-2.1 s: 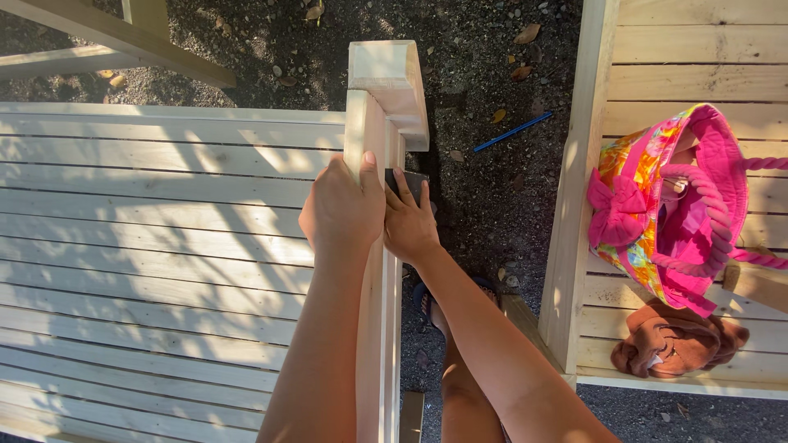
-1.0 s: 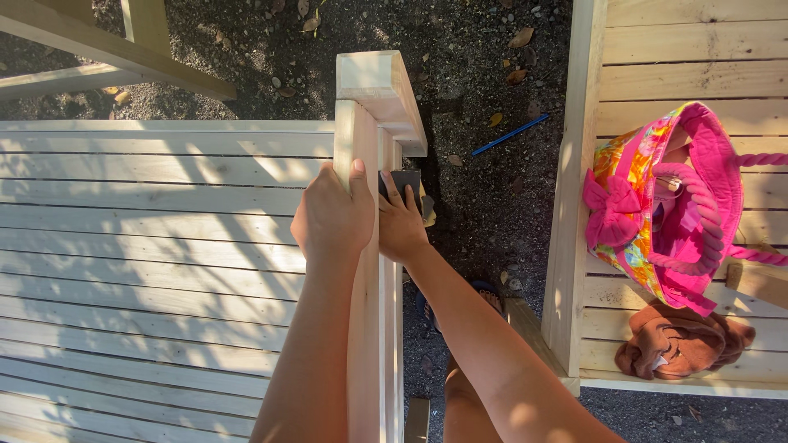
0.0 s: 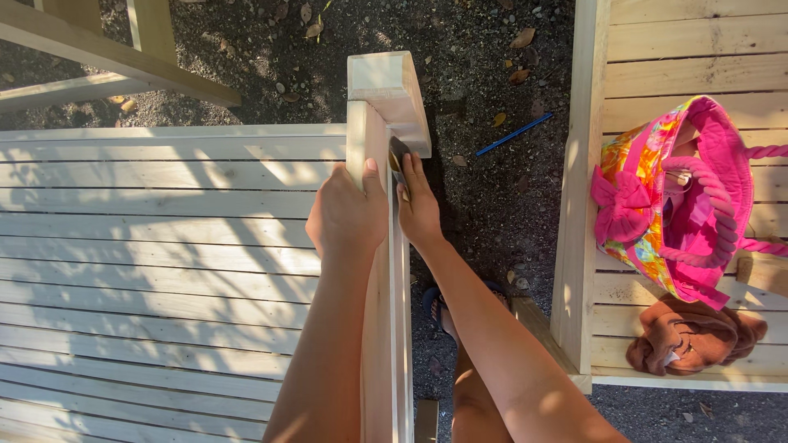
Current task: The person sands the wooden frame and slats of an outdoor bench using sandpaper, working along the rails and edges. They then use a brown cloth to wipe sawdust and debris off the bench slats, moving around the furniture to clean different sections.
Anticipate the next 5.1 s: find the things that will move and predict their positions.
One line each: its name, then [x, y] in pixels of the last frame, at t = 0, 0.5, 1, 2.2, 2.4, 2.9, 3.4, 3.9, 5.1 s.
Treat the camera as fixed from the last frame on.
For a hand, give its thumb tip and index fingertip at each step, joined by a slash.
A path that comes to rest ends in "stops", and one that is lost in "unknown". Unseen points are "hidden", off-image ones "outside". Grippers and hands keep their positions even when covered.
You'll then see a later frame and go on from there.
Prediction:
dark sandpaper sheet: [399, 162] [394, 190] [458, 242] [670, 339] [670, 339] [670, 339] [670, 339] hidden hidden
brown cloth: [692, 338] [692, 338] [692, 338] [766, 356] outside outside outside hidden hidden
left hand: [368, 164]/[351, 178] [366, 162]/[351, 180] [352, 157]/[329, 171] [546, 309]/[549, 284] [646, 348]/[653, 321] outside outside unknown
right hand: [398, 173]/[406, 134] [387, 209]/[391, 170] [451, 260]/[446, 233] [750, 352]/[750, 362] outside outside unknown

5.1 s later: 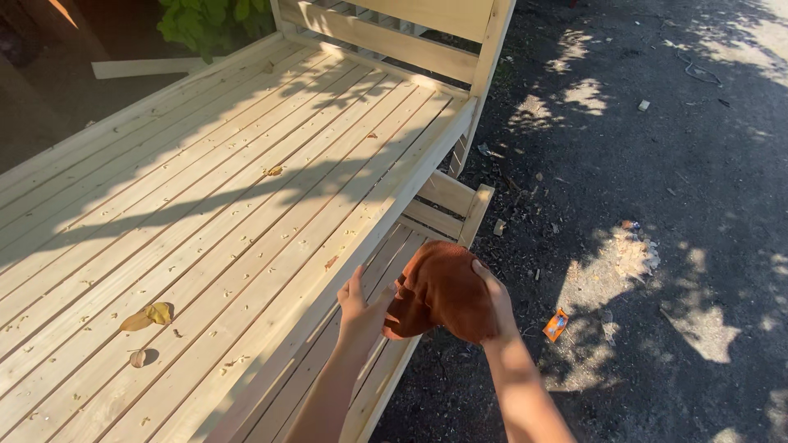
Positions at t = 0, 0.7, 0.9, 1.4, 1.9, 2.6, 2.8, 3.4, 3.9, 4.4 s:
brown cloth: [440, 293] [437, 179] [436, 113] [437, 116] [443, 100] [385, 136] [323, 143] [385, 181] [377, 122] [390, 145]
left hand: [389, 286]/[365, 272] [423, 150]/[425, 154] [405, 146]/[392, 142] [357, 187]/[338, 185] [359, 184]/[338, 179] [357, 178]/[337, 173] [336, 187]/[316, 187] [322, 200]/[302, 196] [356, 232]/[337, 235] [347, 220]/[329, 219]
right hand: [471, 266]/[442, 262] [433, 160]/[429, 157] [434, 115]/[438, 100] [437, 126]/[434, 111] [431, 115]/[427, 96] [388, 154]/[375, 140] [341, 144]/[325, 128] [384, 201]/[374, 185] [380, 111]/[368, 111] [394, 157]/[389, 122]

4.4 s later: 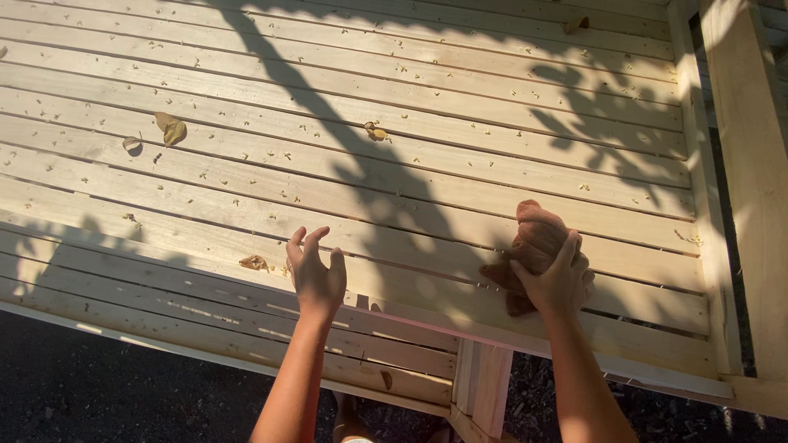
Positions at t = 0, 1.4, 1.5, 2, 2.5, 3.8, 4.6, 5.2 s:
brown cloth: [532, 252] [179, 182] [259, 160] [251, 197] [385, 207] [481, 167] [483, 173] [435, 136]
left hand: [333, 251]/[321, 229] [134, 228]/[127, 209] [143, 229]/[132, 209] [157, 240]/[148, 223] [182, 225]/[170, 206] [328, 191]/[311, 167] [325, 192]/[302, 169] [336, 183]/[322, 156]
right hand: [514, 267]/[574, 233] [205, 186]/[231, 157] [275, 173]/[298, 145] [247, 229]/[256, 193] [358, 232]/[371, 201] [445, 183]/[470, 157] [454, 170]/[475, 156] [464, 142]/[464, 121]

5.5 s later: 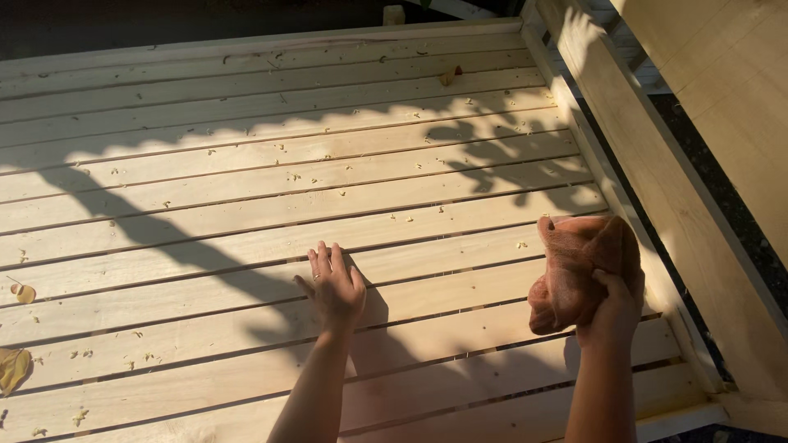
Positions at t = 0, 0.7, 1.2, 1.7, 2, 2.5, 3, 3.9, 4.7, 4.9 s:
brown cloth: [581, 268] [211, 213] [629, 339] [433, 135] [603, 257] [552, 198] [561, 224] [557, 152] [519, 168] [315, 175]
left hand: [351, 268]/[332, 243] [346, 269]/[328, 244] [398, 247]/[380, 217] [406, 249]/[392, 215] [407, 247]/[392, 214] [403, 246]/[388, 212] [406, 246]/[390, 212] [407, 252]/[387, 217] [420, 247]/[396, 214] [425, 248]/[406, 216]
right hand: [585, 269]/[606, 242] [249, 206]/[250, 175] [613, 316]/[656, 320] [466, 145]/[470, 127] [611, 272]/[629, 263] [584, 231]/[593, 210] [525, 226]/[562, 211] [513, 163]/[530, 149] [482, 171]/[493, 152] [326, 188]/[309, 158]

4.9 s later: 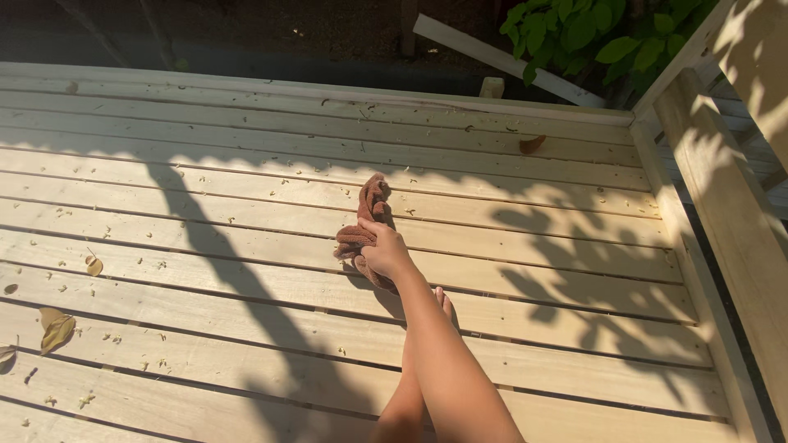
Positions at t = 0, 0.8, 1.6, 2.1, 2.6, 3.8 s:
brown cloth: [368, 226] [380, 295] [294, 407] outside [299, 368] [84, 434]
left hand: [461, 335]/[450, 293] [194, 362]/[166, 332] outside/[25, 417] outside outside outside
right hand: [375, 243]/[368, 209] [341, 308]/[351, 280] [262, 432]/[294, 388] outside [272, 383]/[305, 354] [55, 440]/[107, 402]

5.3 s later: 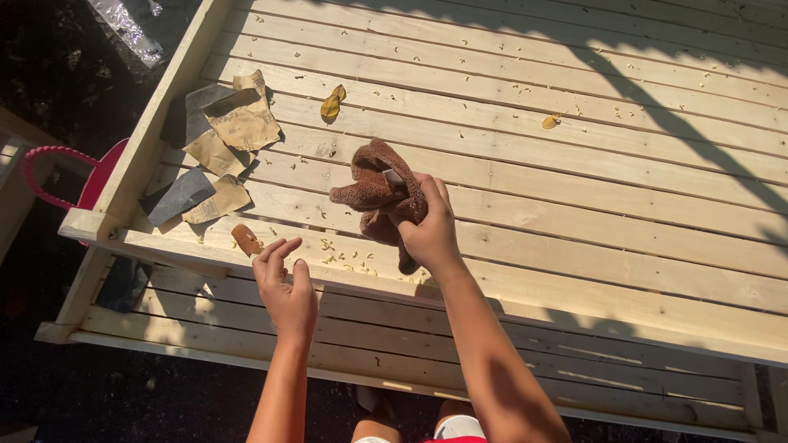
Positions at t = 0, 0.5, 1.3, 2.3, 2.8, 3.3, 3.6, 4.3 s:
brown cloth: [383, 192] [394, 257] [305, 219] [260, 213] [363, 229] [379, 189] [468, 194] [410, 191]
dark gray sandpaper scrap: [177, 197] [177, 197] [177, 197] [177, 197] [196, 195] [218, 176] [213, 169] [208, 183]
left hand: [300, 264]/[301, 243] [295, 258]/[297, 241] [244, 246]/[243, 230] [189, 251]/[197, 235] [205, 238]/[190, 201] [189, 228]/[186, 190] [194, 207]/[181, 173] [199, 209]/[184, 175]
right hand: [404, 222]/[407, 185] [397, 272]/[395, 246] [330, 227]/[331, 197] [279, 231]/[282, 195] [347, 240]/[364, 216] [384, 192]/[397, 165] [446, 202]/[467, 191] [393, 208]/[402, 190]

